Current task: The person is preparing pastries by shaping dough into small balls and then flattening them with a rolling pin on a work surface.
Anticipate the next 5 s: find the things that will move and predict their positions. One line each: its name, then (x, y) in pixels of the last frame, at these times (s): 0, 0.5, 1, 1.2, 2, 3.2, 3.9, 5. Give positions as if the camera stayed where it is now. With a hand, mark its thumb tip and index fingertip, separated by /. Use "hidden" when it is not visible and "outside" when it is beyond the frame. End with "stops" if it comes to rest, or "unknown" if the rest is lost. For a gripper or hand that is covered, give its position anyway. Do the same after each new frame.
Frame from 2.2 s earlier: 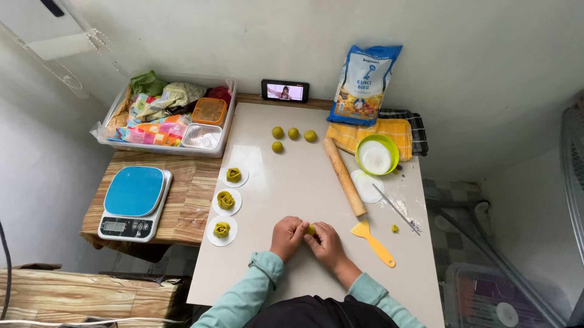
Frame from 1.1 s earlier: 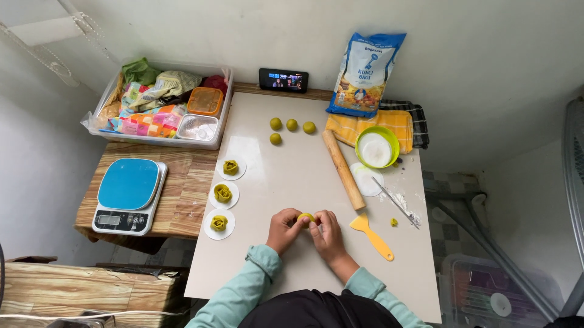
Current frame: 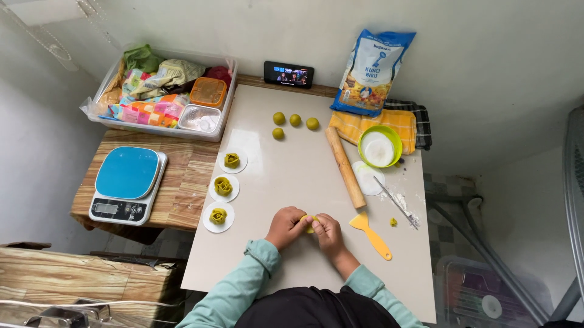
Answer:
left hand: (311, 216)/(305, 228) (309, 214)/(303, 226) (305, 212)/(302, 220) (308, 212)/(303, 222) (309, 214)/(303, 224) (310, 217)/(307, 219) (312, 214)/(310, 212) (308, 212)/(306, 214)
right hand: (315, 219)/(316, 233) (319, 216)/(315, 228) (305, 220)/(311, 228) (315, 216)/(314, 222) (309, 217)/(310, 225) (303, 225)/(308, 232) (315, 215)/(316, 218) (314, 215)/(312, 216)

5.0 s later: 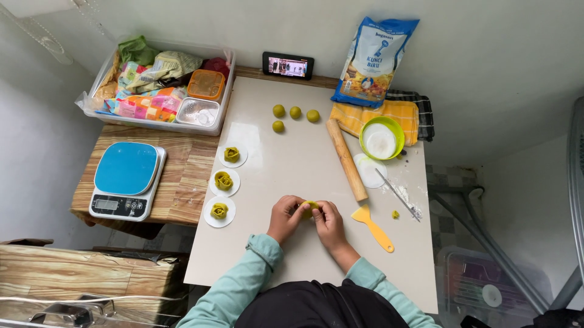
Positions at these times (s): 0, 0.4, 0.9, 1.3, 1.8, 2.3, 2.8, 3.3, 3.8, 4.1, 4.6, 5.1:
left hand: (308, 205)/(306, 207) (307, 204)/(304, 210) (309, 206)/(308, 213) (315, 214)/(310, 214) (312, 211)/(310, 212) (308, 208)/(304, 210) (316, 213)/(311, 207) (312, 214)/(310, 216) (312, 213)/(310, 212) (309, 212)/(306, 213) (317, 221)/(314, 219) (314, 221)/(311, 220)
right hand: (314, 207)/(312, 209) (315, 209)/(313, 208) (317, 208)/(314, 204) (318, 209)/(317, 211) (317, 208)/(315, 210) (313, 209)/(314, 205) (315, 209)/(314, 212) (314, 210)/(313, 212) (327, 207)/(323, 213) (319, 209)/(319, 215) (318, 211)/(318, 214) (312, 213)/(314, 213)

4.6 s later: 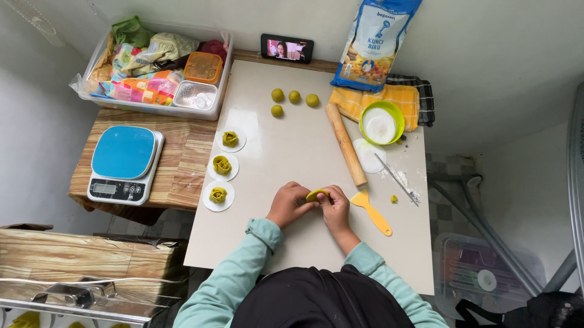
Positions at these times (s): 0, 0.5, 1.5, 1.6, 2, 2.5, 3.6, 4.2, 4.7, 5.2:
right hand: (318, 192)/(318, 196) (312, 194)/(314, 195) (314, 192)/(313, 193) (316, 192)/(315, 192) (314, 194)/(314, 184) (319, 190)/(318, 191) stops

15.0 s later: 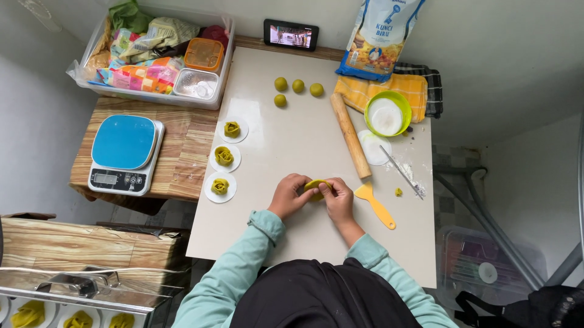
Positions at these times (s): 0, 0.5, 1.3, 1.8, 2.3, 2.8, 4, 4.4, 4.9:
yellow-green dough piece: (317, 187) (309, 185) (308, 183) (305, 179) (307, 179) (307, 179) (307, 165) (307, 175) (308, 176)
wooden rolling pin: (350, 136) (350, 136) (350, 136) (348, 137) (313, 183) (312, 170) (309, 165) (314, 182) (317, 198)
left hand: (316, 189)/(313, 188) (311, 182)/(309, 184) (308, 179)/(302, 165) (311, 192)/(313, 174) (292, 157)/(279, 136) (299, 139)/(281, 120) (302, 134)/(282, 110) (303, 172)/(286, 146) (311, 174)/(299, 159)
right hand: (320, 183)/(320, 190) (315, 185)/(316, 194) (319, 183)/(323, 176) (346, 159)/(357, 141) (328, 194)/(321, 174) (321, 157)/(332, 133) (313, 148)/(332, 122) (314, 186)/(328, 154) (328, 199)/(327, 190)

